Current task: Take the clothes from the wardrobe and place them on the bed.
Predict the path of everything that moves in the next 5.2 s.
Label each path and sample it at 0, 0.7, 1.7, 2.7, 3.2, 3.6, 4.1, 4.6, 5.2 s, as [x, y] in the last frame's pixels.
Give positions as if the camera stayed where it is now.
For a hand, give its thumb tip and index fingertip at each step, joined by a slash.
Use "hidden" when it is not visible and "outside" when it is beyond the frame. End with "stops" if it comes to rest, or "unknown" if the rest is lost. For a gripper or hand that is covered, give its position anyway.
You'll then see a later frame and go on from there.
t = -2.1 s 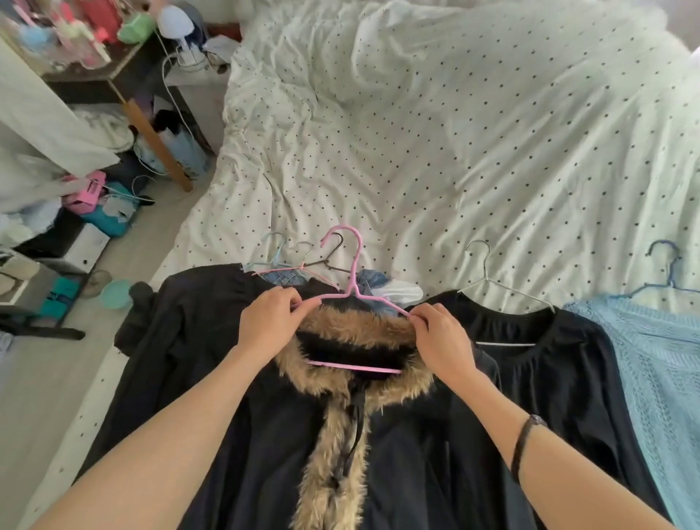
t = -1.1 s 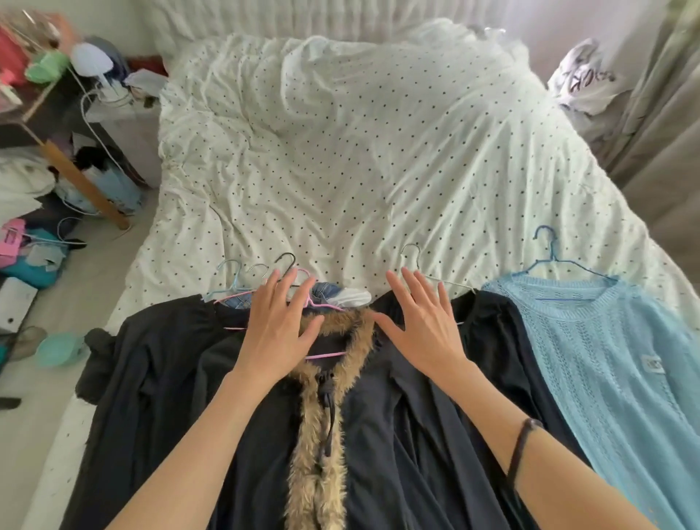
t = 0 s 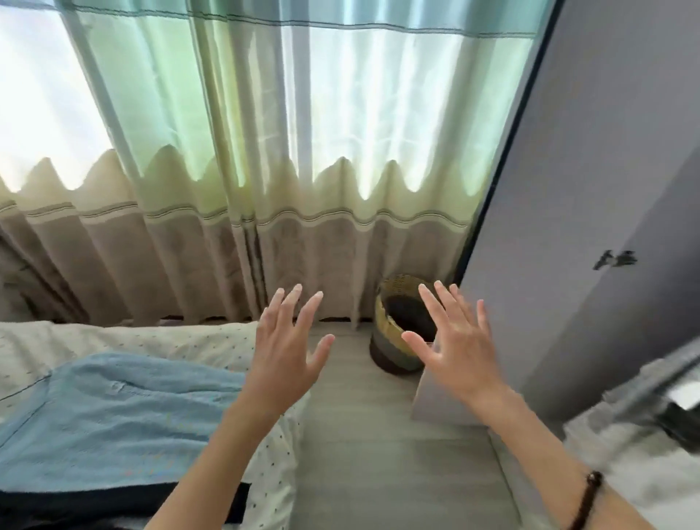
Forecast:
floral ruffled dress on white hanger: hidden [650, 335] [650, 335] outside outside outside outside [674, 290] [555, 323]
left hand: [329, 336]/[319, 299] [587, 291]/[585, 270] outside outside outside outside [694, 251]/[694, 247] [627, 235]/[613, 250] [472, 234]/[468, 247]
right hand: [404, 329]/[420, 284] [687, 307]/outside outside outside outside outside outside outside [593, 227]/[585, 241]

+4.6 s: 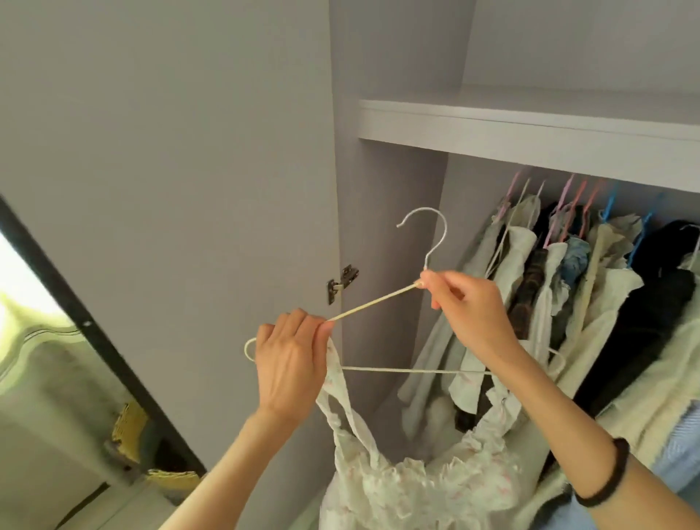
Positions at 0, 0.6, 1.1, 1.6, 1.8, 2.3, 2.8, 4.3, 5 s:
floral ruffled dress on white hanger: [421, 492] outside outside hidden hidden hidden hidden hidden hidden
left hand: [321, 318]/[319, 333] outside unknown
right hand: [422, 270]/[411, 289] [265, 363]/[273, 372] unknown

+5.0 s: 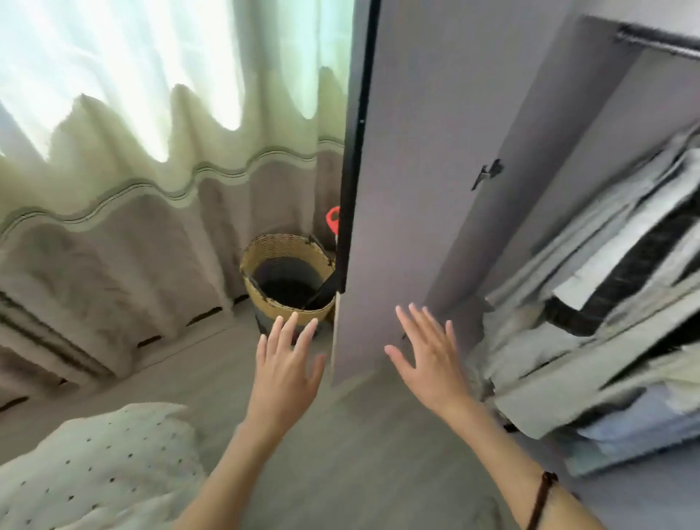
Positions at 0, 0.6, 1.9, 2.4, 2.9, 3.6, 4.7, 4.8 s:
grey lace-trimmed cardigan on pink hanger: [569, 240] [569, 240] [574, 235] [575, 242] [576, 220] [596, 230] [545, 275] [522, 280]
left hand: [322, 353]/[313, 323] [520, 247]/[516, 242] [639, 172]/[638, 166] [656, 169]/[640, 166] [603, 153]/[607, 149] [634, 108]/[629, 94] [531, 208]/[527, 216] [503, 219]/[501, 228]
right hand: [392, 345]/[398, 300] [596, 249]/[614, 230] [684, 132]/[679, 138] [655, 142]/[646, 143] [660, 133]/[651, 131] [677, 159]/[670, 146] [636, 218]/[622, 240] [606, 223]/[593, 242]

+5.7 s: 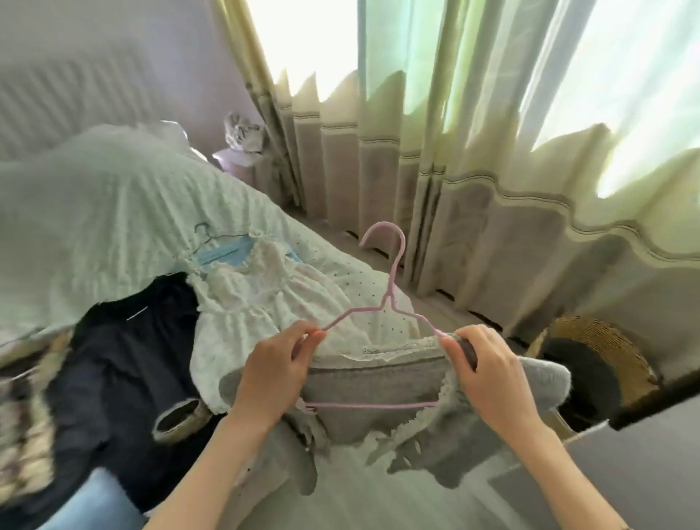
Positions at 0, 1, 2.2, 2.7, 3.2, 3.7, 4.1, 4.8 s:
grey lace-trimmed cardigan on pink hanger: [377, 399] [82, 367] [155, 347] [171, 345] [171, 345] [171, 345] hidden hidden
left hand: [320, 333]/[320, 335] outside [92, 290]/[92, 299] [84, 273]/[83, 264] [110, 206]/[111, 187] [270, 217]/[283, 207] [565, 344]/[587, 317] outside
right hand: [442, 338]/[451, 348] [94, 237]/[120, 245] [144, 269]/[155, 274] [142, 247]/[144, 238] [143, 194]/[147, 171] [322, 223]/[346, 193] [653, 415]/outside unknown

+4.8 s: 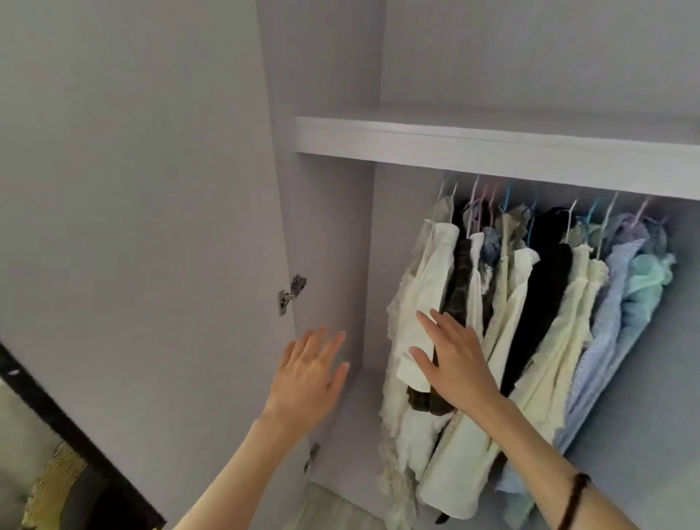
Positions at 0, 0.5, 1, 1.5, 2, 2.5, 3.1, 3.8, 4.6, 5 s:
white strappy dress on white hanger: [399, 361] [399, 361] [402, 335] [403, 343] [393, 345] [372, 381] [399, 392] outside hidden hidden
left hand: [341, 367]/[336, 350] [391, 312]/[391, 297] [426, 243]/[426, 236] [430, 239]/[434, 241] [400, 228]/[409, 234] [378, 272]/[385, 287] [398, 249]/[396, 262] outside unknown
right hand: [412, 342]/[419, 304] [438, 306]/[444, 281] [445, 258]/[451, 252] [456, 260]/[456, 249] [449, 255]/[448, 247] [382, 223]/[382, 226] [441, 241]/[431, 258] unknown

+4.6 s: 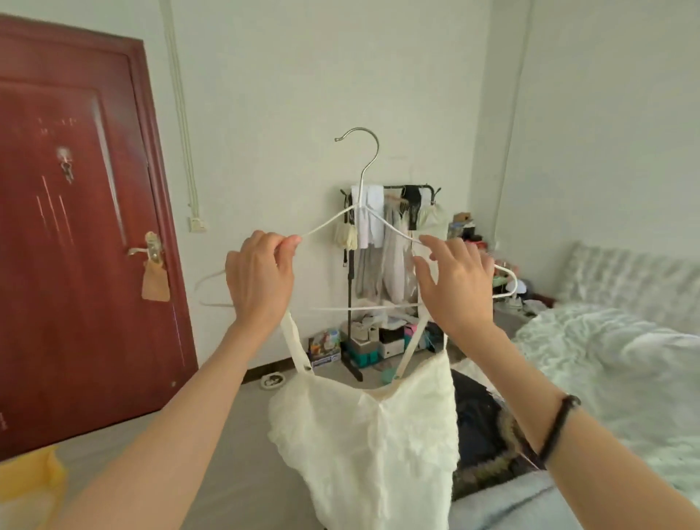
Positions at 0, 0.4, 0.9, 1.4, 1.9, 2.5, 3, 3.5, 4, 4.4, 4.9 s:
white strappy dress on white hanger: [372, 454] [369, 328] [423, 259] [427, 329] [419, 416] [441, 442] [439, 461] [426, 471] [426, 471] [426, 471] hidden
left hand: [290, 235]/[287, 250] [324, 134]/[326, 155] [397, 107]/[397, 124] [426, 232]/[423, 242] [423, 329]/[419, 334] [465, 348]/[461, 354] [464, 384]/[470, 380] [452, 417]/[468, 410] [411, 476]/[434, 492] outside unknown
right hand: [424, 255]/[425, 244] [457, 139]/[465, 154] [504, 106]/[511, 122] [488, 245]/[492, 252] [471, 354]/[472, 360] [509, 384]/[507, 388] [509, 409]/[514, 413] [469, 425]/[487, 434] [390, 515]/outside outside unknown

